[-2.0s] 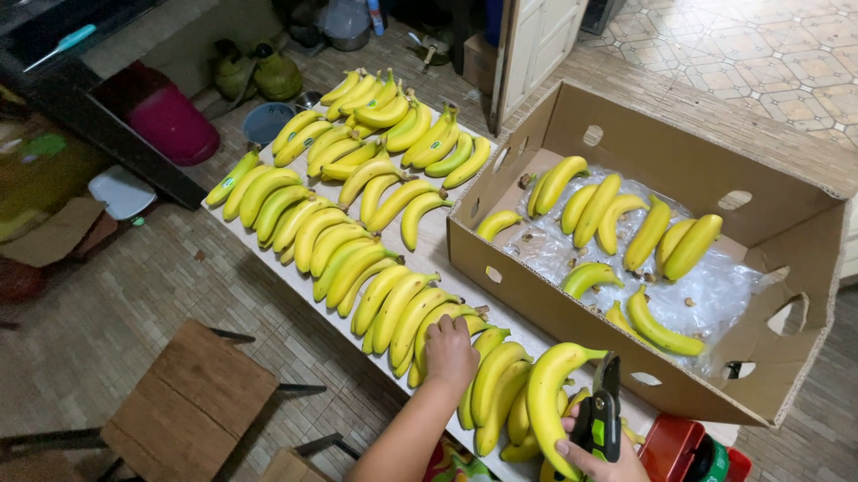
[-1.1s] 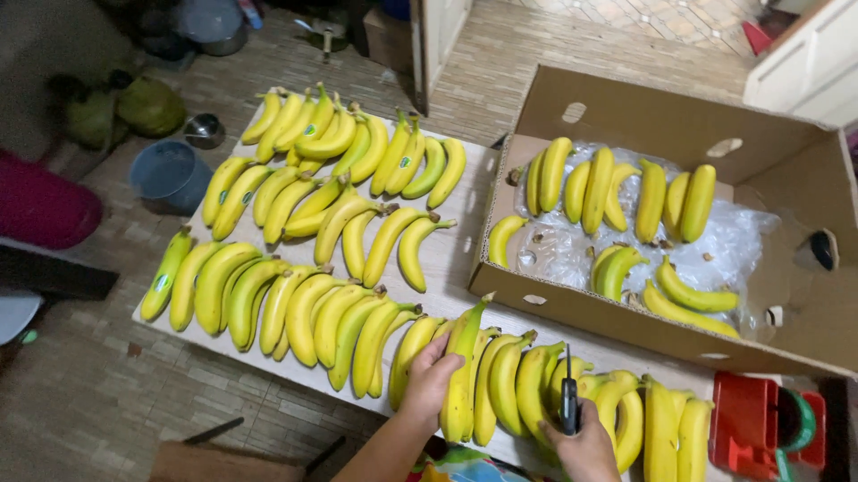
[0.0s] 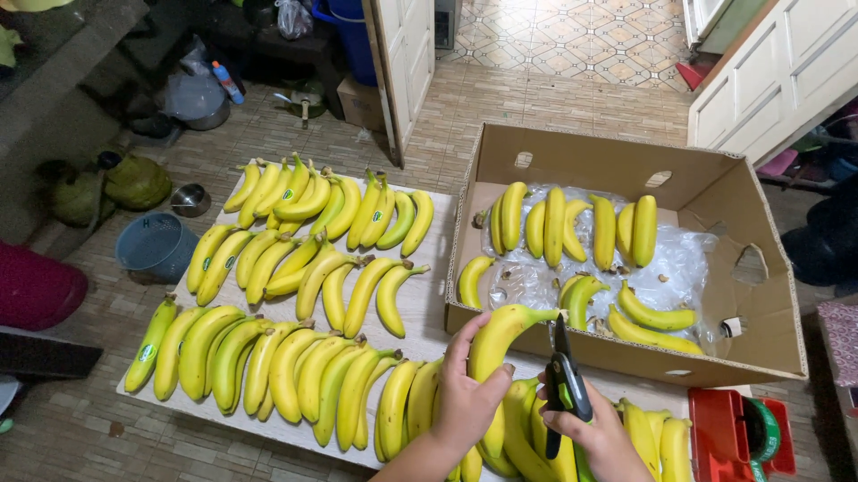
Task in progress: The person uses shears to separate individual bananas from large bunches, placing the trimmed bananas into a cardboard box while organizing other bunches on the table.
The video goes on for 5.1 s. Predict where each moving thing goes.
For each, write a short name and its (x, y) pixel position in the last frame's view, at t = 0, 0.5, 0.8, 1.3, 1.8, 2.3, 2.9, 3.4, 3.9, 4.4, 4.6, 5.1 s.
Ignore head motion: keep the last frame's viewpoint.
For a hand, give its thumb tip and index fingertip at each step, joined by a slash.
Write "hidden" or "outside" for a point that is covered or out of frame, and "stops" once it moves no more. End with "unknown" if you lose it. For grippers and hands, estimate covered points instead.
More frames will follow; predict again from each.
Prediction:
black and green pruning shears: (564, 378) (575, 367) (608, 375) (591, 423) (543, 420) (568, 432) (539, 440) (555, 441) (565, 431) (544, 450) (556, 440) (561, 398)
long yellow banana with green stem: (487, 361) (492, 348) (497, 386) (511, 417) (514, 429) (514, 429) (514, 429) (514, 429) (530, 421) (507, 419) stops
curved yellow banana: hidden hidden hidden hidden hidden hidden (479, 401) (479, 401) (479, 397) (461, 413) (462, 412) (486, 393)
left hand: (506, 364)/(489, 317) (510, 352)/(498, 305) (514, 389)/(500, 341) (517, 403)/(500, 377) (487, 417)/(474, 393) (494, 409)/(478, 397) (506, 419)/(488, 382) (512, 412)/(499, 380) (509, 410)/(494, 373) (473, 397)/(456, 370) (470, 398)/(453, 374) (501, 366)/(495, 339)
right hand: (548, 417)/(540, 382) (562, 394)/(554, 376) (590, 403)/(581, 387) (577, 453)/(571, 438) (532, 461)/(526, 436) (555, 461)/(553, 440) (530, 478)/(533, 458) (549, 479)/(551, 446) (556, 470)/(551, 434) outside/(536, 450) outside/(536, 438) (554, 441)/(548, 395)

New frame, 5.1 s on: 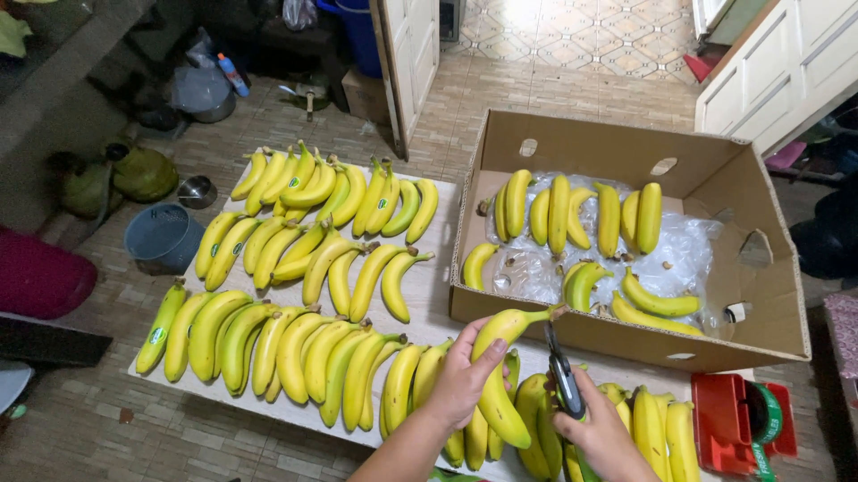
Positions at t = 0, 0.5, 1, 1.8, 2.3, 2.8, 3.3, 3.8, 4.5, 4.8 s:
black and green pruning shears: (563, 378) (571, 350) (549, 400) (595, 443) (586, 444) (514, 406) (540, 363) (556, 342) (589, 372) (586, 386)
curved yellow banana: (489, 370) (498, 354) (512, 388) (547, 414) (542, 412) (507, 392) (527, 415) stops
long yellow banana: hidden hidden hidden (478, 410) (483, 407) (431, 390) (473, 377) (494, 350) (498, 410) (495, 409)
left hand: (504, 342)/(499, 319) (513, 321)/(509, 302) (509, 346)/(514, 335) (495, 396)/(485, 349) (487, 390)/(482, 356) (435, 354)/(420, 330) (493, 340)/(485, 307) (517, 321)/(511, 283) (518, 392)/(501, 357) (507, 385)/(488, 358)
right hand: (556, 418)/(550, 375) (560, 382)/(556, 365) (525, 437)/(529, 397) (564, 479)/(570, 445) (558, 472)/(567, 432) (501, 434)/(518, 416) (528, 400)/(521, 364) (541, 375)/(533, 355) (570, 397)/(565, 387) (569, 413)/(563, 402)

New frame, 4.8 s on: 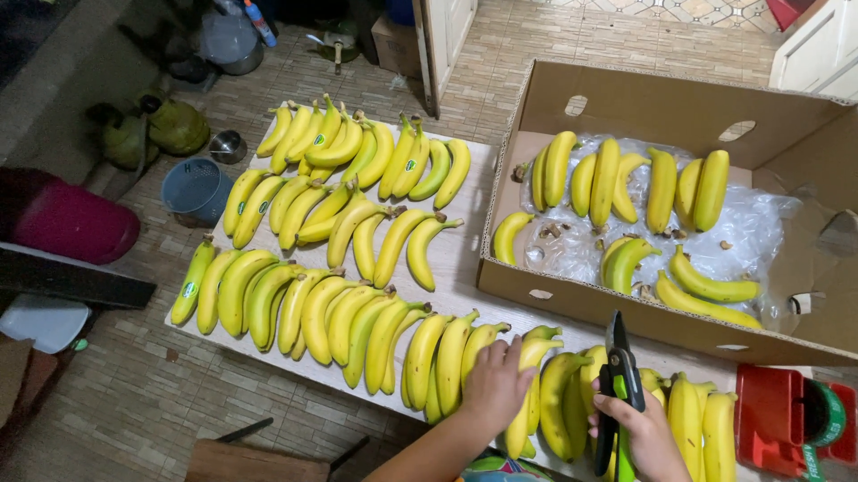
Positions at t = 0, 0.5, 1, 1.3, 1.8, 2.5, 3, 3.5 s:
black and green pruning shears: (621, 375) (607, 382) (579, 379) (588, 349) (597, 335) (596, 376) (600, 393) (545, 378)
yellow banana with brown spot: (473, 356) (480, 370) (490, 404) (529, 465) (539, 459) (538, 399) (546, 403) (483, 405)
yellow banana with small dark marks: (449, 361) (449, 361) (449, 361) (449, 361) (449, 361) (449, 361) (458, 356) (457, 398)
left hand: (533, 367)/(515, 337) (487, 362)/(478, 337) (507, 336)/(489, 298) (534, 331)/(517, 291) (544, 320)/(530, 282) (512, 319)/(511, 315) (502, 343)/(498, 332) (445, 365)/(449, 350)
right hand: (599, 401)/(593, 389) (588, 411)/(582, 400) (570, 415)/(572, 373) (573, 386)/(566, 348) (579, 368)/(571, 339) (558, 408)/(565, 372) (565, 422)/(573, 394) (519, 406)/(537, 379)

